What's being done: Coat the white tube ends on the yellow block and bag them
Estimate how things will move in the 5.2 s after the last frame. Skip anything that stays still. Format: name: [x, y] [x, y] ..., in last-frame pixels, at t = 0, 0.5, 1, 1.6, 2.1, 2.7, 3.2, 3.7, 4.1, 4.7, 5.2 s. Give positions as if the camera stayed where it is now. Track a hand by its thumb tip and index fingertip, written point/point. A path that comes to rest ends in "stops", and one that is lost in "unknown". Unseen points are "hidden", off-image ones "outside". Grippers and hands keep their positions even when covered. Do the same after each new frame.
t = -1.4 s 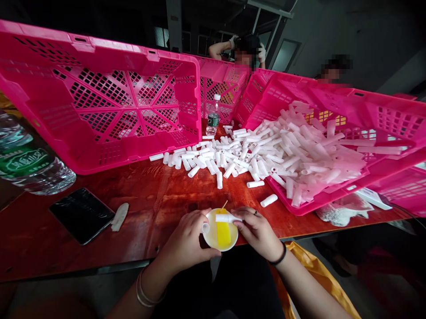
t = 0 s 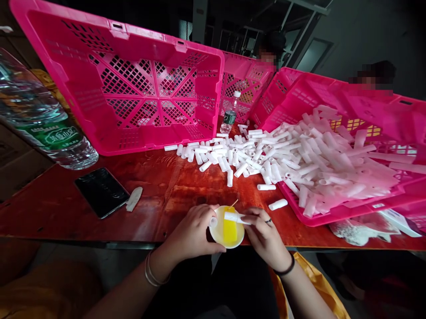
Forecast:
white plastic tube: [235, 217] [240, 218] [246, 219] [265, 256] hidden hidden hidden hidden hidden hidden hidden
white plastic sleeve: [213, 222] [213, 221] [209, 214] [244, 254] hidden hidden hidden hidden hidden hidden hidden
white plastic tube: [278, 205] [278, 205] [278, 205] [278, 205] [278, 205] [278, 205] [280, 212] [270, 206] [261, 219] [235, 220] [234, 221]
white plastic sleeve: hidden hidden hidden hidden hidden hidden hidden hidden [196, 196] [214, 222] [212, 223]
white plastic tube: [205, 166] [205, 166] [205, 166] [205, 166] [205, 166] [205, 166] [211, 169] [216, 180] stops
left hand: [222, 253]/[220, 217] [222, 252]/[220, 218] [218, 233]/[214, 214] [225, 250]/[239, 242] unknown
right hand: [247, 226]/[241, 219] [253, 227]/[247, 222] [260, 229]/[252, 221] [273, 271]/[265, 252] outside [323, 261]/[316, 251] [282, 214]/[275, 206] [270, 212]/[269, 203] [272, 225]/[266, 208] [246, 226]/[239, 214] [246, 227]/[239, 223]

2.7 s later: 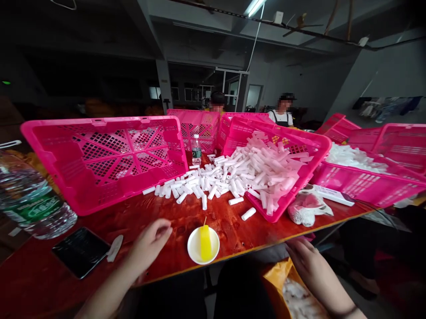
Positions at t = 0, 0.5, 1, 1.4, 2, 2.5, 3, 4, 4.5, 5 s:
white plastic tube: [248, 214] [250, 220] [241, 218] [230, 230] [208, 237] [208, 239] [210, 240] [215, 241] [256, 281] hidden
white plastic sleeve: hidden hidden hidden [174, 228] [193, 247] [191, 248] [191, 249] [203, 247] [243, 290] hidden
white plastic tube: [181, 198] [185, 200] [187, 207] stops
left hand: [171, 230]/[173, 228] [187, 202]/[183, 202] unknown
right hand: [287, 251]/[283, 245] [252, 222]/[246, 216] [241, 223]/[240, 215] [239, 232]/[232, 219] [218, 240]/[210, 231] [218, 240]/[212, 240] [217, 241]/[212, 235] [215, 243]/[214, 241] [260, 269]/[261, 281] [187, 212]/[182, 209]

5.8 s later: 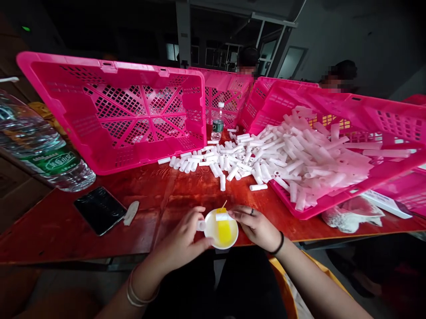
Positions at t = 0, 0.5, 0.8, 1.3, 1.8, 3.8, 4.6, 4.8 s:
white plastic tube: [224, 216] [229, 224] [230, 225] [232, 227] [235, 221] hidden hidden hidden
white plastic sleeve: [200, 226] [207, 226] [207, 225] [208, 224] [208, 219] hidden hidden hidden
white plastic tube: [258, 187] [258, 187] [258, 187] [258, 187] [258, 187] [258, 187] [256, 209] [256, 216]
white plastic sleeve: [164, 160] [164, 160] [164, 160] [164, 160] [164, 160] [164, 160] [169, 184] [171, 191]
left hand: [212, 238]/[206, 219] [218, 253]/[213, 218] [219, 253]/[213, 218] [219, 253]/[213, 217] [206, 224]/[209, 216] [191, 170]/[192, 167] [168, 160]/[165, 157] [170, 166]/[167, 165]
right hand: [239, 221]/[225, 216] [241, 229]/[231, 228] [239, 230]/[235, 229] [239, 232]/[235, 226] [244, 226]/[242, 220] [300, 237]/[295, 233] [264, 208]/[265, 211] [261, 222]/[262, 220]

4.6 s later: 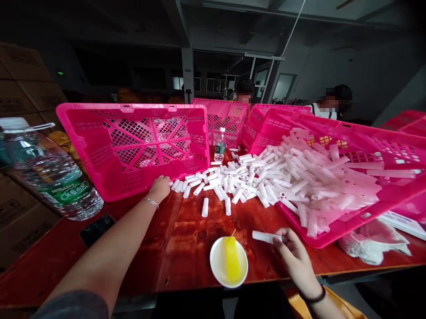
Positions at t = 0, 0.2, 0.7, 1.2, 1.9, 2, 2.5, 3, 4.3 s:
white plastic tube: [266, 237] [266, 247] [243, 259] [246, 265] [247, 266] [246, 267] [242, 267] [253, 271] hidden
white plastic sleeve: [176, 210] [177, 218] [182, 242] [218, 262] [220, 261] [220, 260] [220, 257] [238, 270] hidden
white plastic tube: [205, 207] [205, 207] [205, 207] [205, 207] [205, 207] [205, 207] [205, 207] [205, 207] [223, 203]
left hand: [174, 183]/[172, 180] [177, 189]/[174, 188] [177, 247]/[187, 238] [232, 295]/[224, 255] [232, 289]/[223, 258] [232, 289]/[223, 259] [229, 284]/[221, 254] [226, 271]/[231, 260] [186, 200]/[182, 199]
right hand: [274, 236]/[276, 239] [273, 253]/[273, 251] [253, 264]/[242, 251] [256, 271]/[247, 258] [256, 274]/[249, 262] [256, 273]/[250, 267] [257, 278]/[249, 275] [256, 270]/[252, 271] [223, 209]/[221, 206]

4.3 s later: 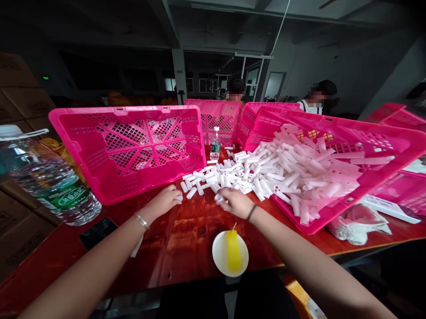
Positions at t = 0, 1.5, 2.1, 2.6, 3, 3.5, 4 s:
white plastic tube: [220, 198] [240, 260] [239, 268] [261, 240] [255, 253] [272, 292] [291, 267]
white plastic sleeve: [178, 198] [217, 253] [216, 252] [208, 243] [237, 258] [260, 298] [267, 274]
left hand: [184, 198]/[180, 198] [229, 279]/[221, 247] [230, 280]/[221, 250] [210, 248]/[212, 240] [229, 265]/[234, 253] [268, 291]/[270, 309] [273, 285]/[270, 266]
right hand: [220, 205]/[219, 202] [250, 265]/[242, 255] [252, 279]/[243, 280] [268, 236]/[262, 242] [257, 254]/[250, 246] [271, 269]/[272, 291] [346, 244]/[341, 237]

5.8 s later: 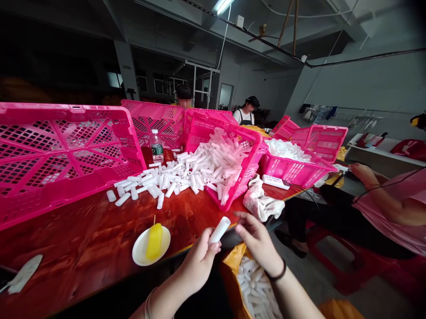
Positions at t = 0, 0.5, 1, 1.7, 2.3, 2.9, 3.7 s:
white plastic tube: [223, 225] [219, 272] hidden hidden hidden hidden hidden
white plastic sleeve: [215, 237] [210, 293] hidden hidden hidden hidden hidden
white plastic tube: [160, 201] [160, 201] [160, 201] [178, 211] [160, 234] [156, 242] [152, 251]
white plastic sleeve: [111, 196] [111, 196] [111, 196] [103, 233] [141, 251] [139, 253] [137, 254]
left hand: [218, 241]/[220, 235] [214, 311]/[214, 311] [99, 233]/[107, 229] [105, 234]/[110, 228] [149, 275]/[145, 238] [149, 273]/[143, 246] [151, 272]/[142, 244]
right hand: [236, 221]/[235, 213] [226, 285]/[215, 272] unknown

